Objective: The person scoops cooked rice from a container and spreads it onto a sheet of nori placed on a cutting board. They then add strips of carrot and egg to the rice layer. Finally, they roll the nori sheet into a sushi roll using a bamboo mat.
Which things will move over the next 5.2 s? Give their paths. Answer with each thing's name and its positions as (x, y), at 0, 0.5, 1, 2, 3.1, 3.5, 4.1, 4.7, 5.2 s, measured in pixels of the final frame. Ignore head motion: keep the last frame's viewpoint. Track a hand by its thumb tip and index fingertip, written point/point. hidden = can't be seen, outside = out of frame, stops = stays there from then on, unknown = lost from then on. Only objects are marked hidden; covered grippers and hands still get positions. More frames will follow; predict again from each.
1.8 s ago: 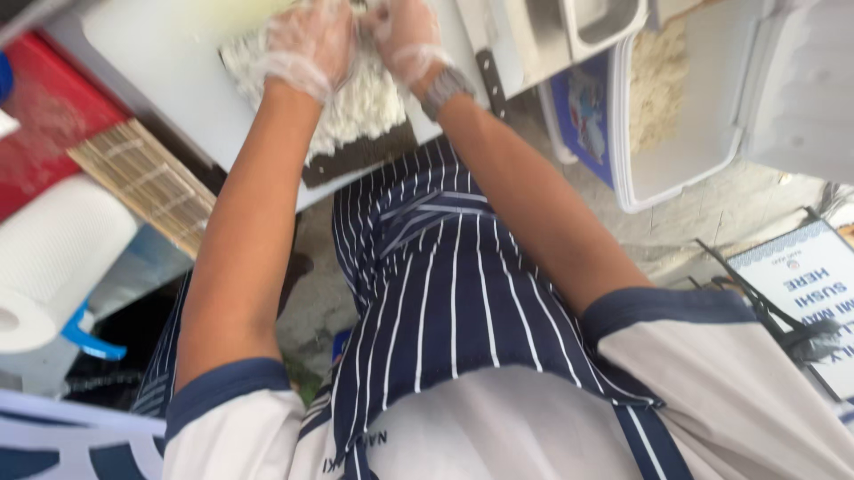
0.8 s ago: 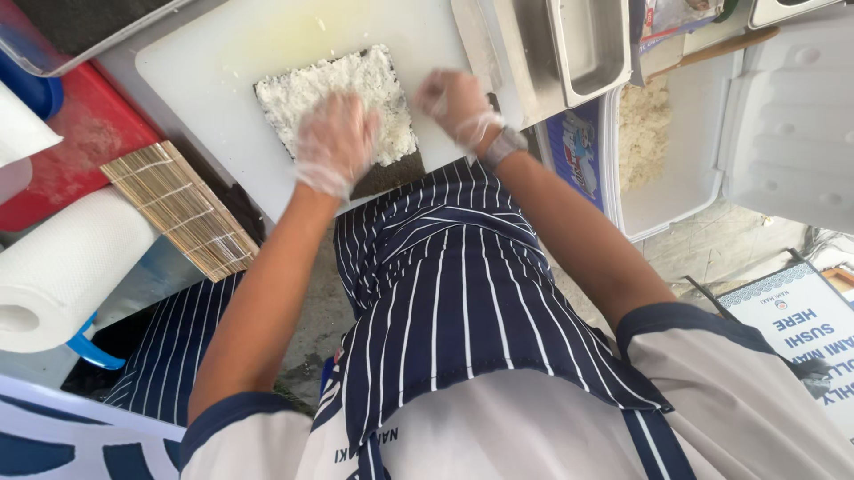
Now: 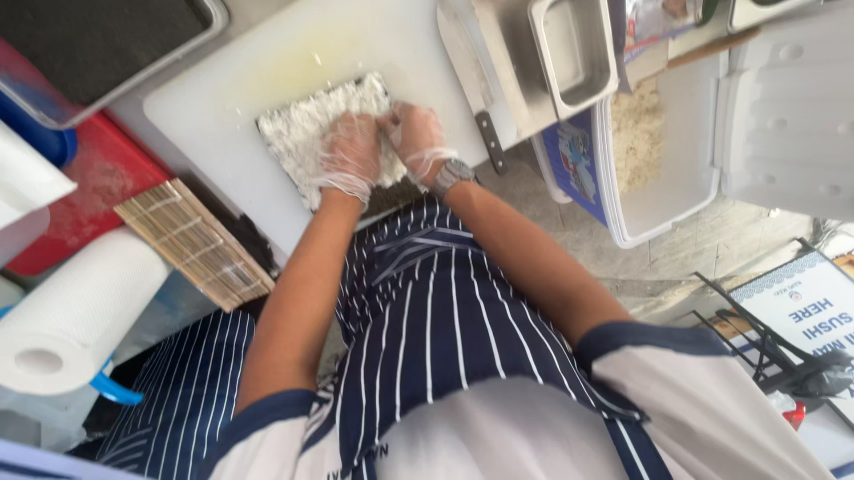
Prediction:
nori sheet with rice: (334, 144) (334, 144) (334, 144) (334, 144) (334, 144) (348, 150) (355, 152) (342, 145) (338, 170)
left hand: (369, 130)/(365, 128) (364, 108)/(357, 102) (358, 88)/(345, 85) (355, 120)/(365, 69) (393, 112)/(387, 106) (324, 184)/(313, 192) (369, 183)/(365, 180) (340, 183)/(336, 179) (330, 164)/(325, 157)
right hand: (380, 121)/(388, 125) (379, 100)/(388, 100) (370, 75)/(377, 77) (393, 88)/(397, 88) (454, 146)/(461, 143) (401, 171)/(407, 167) (372, 172)/(378, 166) (339, 165)/(350, 154) (333, 156)/(338, 150)

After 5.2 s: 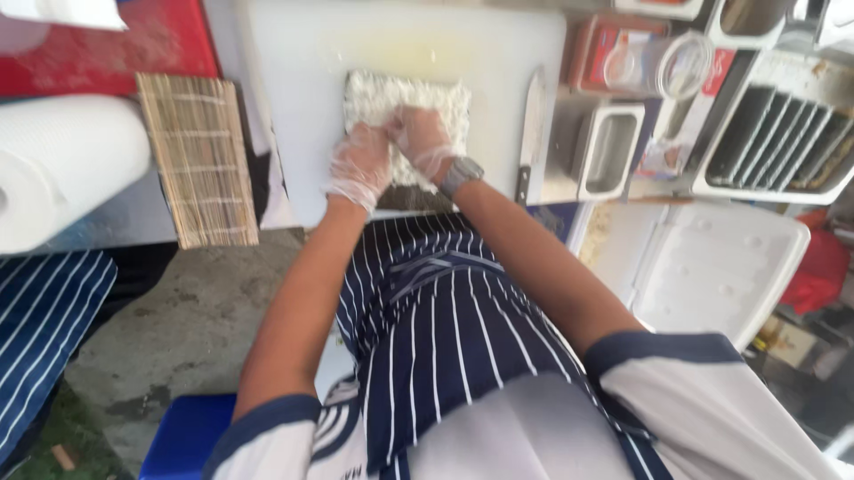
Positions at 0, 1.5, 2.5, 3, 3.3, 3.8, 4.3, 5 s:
nori sheet with rice: (406, 139) (406, 139) (462, 120) (451, 102) stops
left hand: (385, 133)/(380, 125) (363, 58)/(351, 57) (291, 164)/(301, 182) (398, 164)/(387, 161) (411, 116)/(405, 110) (424, 109)/(408, 99) (406, 119)/(401, 98) (442, 127)/(434, 124)
right hand: (386, 128)/(392, 125) (378, 69)/(381, 70) (473, 158)/(465, 165) (500, 145)/(507, 139) (437, 129)/(445, 128) (436, 104)/(442, 101) (424, 94)/(423, 92) (487, 160)/(484, 156)

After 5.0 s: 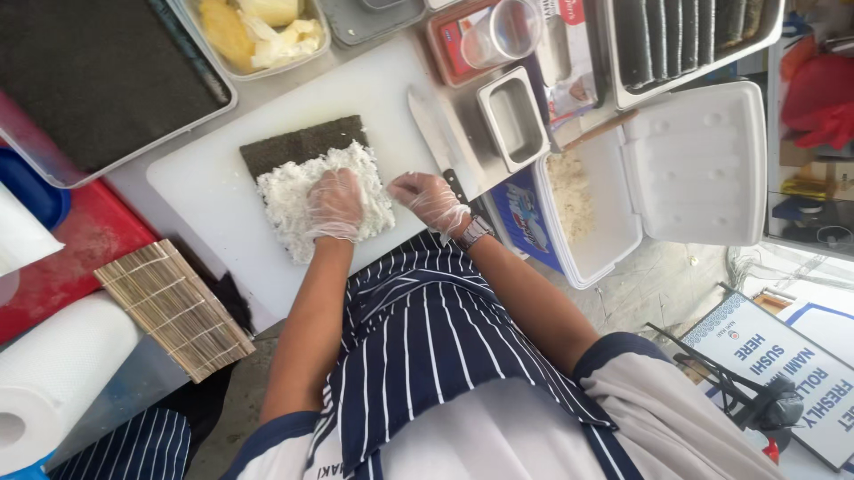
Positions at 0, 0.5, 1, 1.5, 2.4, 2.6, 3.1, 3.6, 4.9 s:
orange carrot stick: hidden hidden hidden hidden (329, 194) (318, 208) (309, 214) (307, 187) (319, 195)
left hand: (355, 185)/(347, 186) (321, 201)/(311, 215) (269, 284)/(279, 295) (300, 268)/(301, 273) (321, 223)/(312, 205) (323, 218)/(314, 208) (319, 211)/(308, 195) (308, 194)/(304, 184) (354, 225)/(331, 183)
right hand: (396, 196)/(396, 192) outside outside outside (361, 147)/(356, 137) (402, 52)/(401, 43) outside unknown

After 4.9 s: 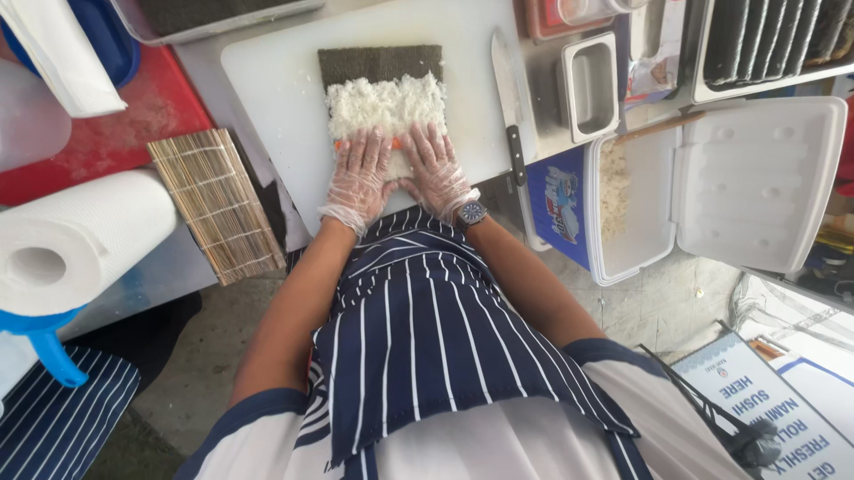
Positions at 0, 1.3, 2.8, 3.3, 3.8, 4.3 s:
pale cream cheese piece: hidden hidden (358, 118) (375, 119) (388, 115) (398, 117)
left hand: (397, 180)/(385, 130) (324, 166)/(285, 135) (352, 132)/(348, 123) (353, 119)/(355, 121) (366, 121)/(366, 123) (384, 123)/(384, 121)
right hand: (397, 180)/(404, 131) outside (360, 127)/(354, 118) (386, 123)/(383, 117) (401, 125)/(394, 112) (412, 128)/(404, 109)

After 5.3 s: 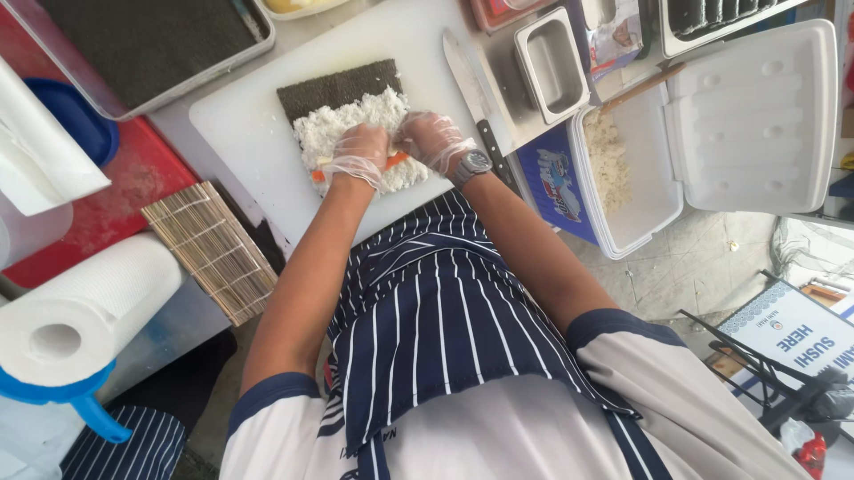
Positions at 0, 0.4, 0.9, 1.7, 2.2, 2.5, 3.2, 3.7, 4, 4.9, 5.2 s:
pale cream cheese piece: (392, 141) (392, 138) (388, 134) (367, 140) stops
left hand: (377, 142)/(376, 141) (386, 140)/(383, 137) (384, 134)/(385, 133) (361, 165)/(355, 152) (335, 175)/(322, 159) (298, 188)/(288, 175) (269, 189)/(259, 178) (266, 208)/(256, 198) (266, 212)/(256, 201) (249, 44)/(241, 5) outside
right hand: (396, 142)/(401, 140) (403, 150)/(397, 132) (393, 157)/(391, 137) (389, 154)/(386, 142) (314, 49)/(293, 19) outside outside outside outside outside outside

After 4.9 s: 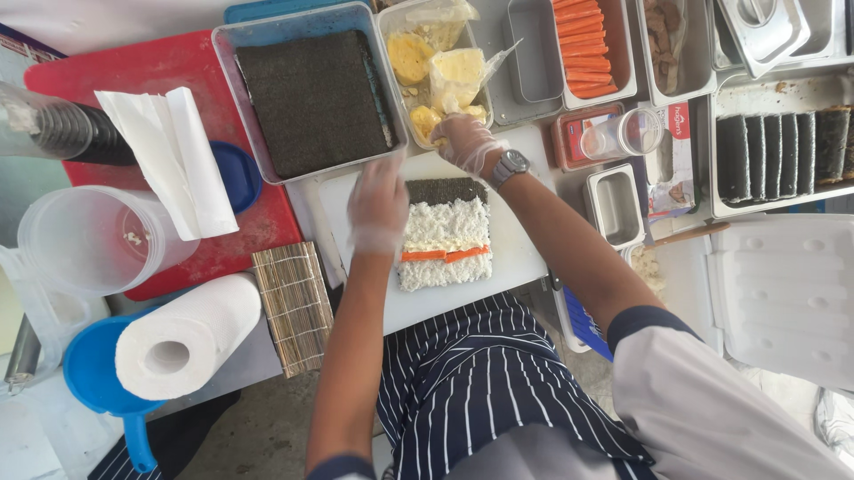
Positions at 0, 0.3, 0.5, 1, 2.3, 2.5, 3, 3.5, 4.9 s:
yellow egg strip: (438, 136) (430, 128) (418, 121) (422, 125) (435, 279) (435, 278) (444, 281) (446, 277) (425, 278)
left hand: (397, 183)/(401, 158) (413, 131)/(410, 104) (410, 118)/(397, 86) (413, 142)/(415, 113) (416, 284)/(422, 275) (423, 283)/(426, 276) (431, 281)/(430, 277) (434, 279)/(432, 277) (453, 282)/(454, 281)
right hand: (443, 148)/(434, 139) (439, 140)/(436, 132) (419, 142)/(414, 135) (422, 132)/(426, 126) (440, 291)/(441, 277) (441, 289)/(441, 276) (449, 292)/(451, 274) (457, 284)/(460, 275) (471, 280)/(476, 274)

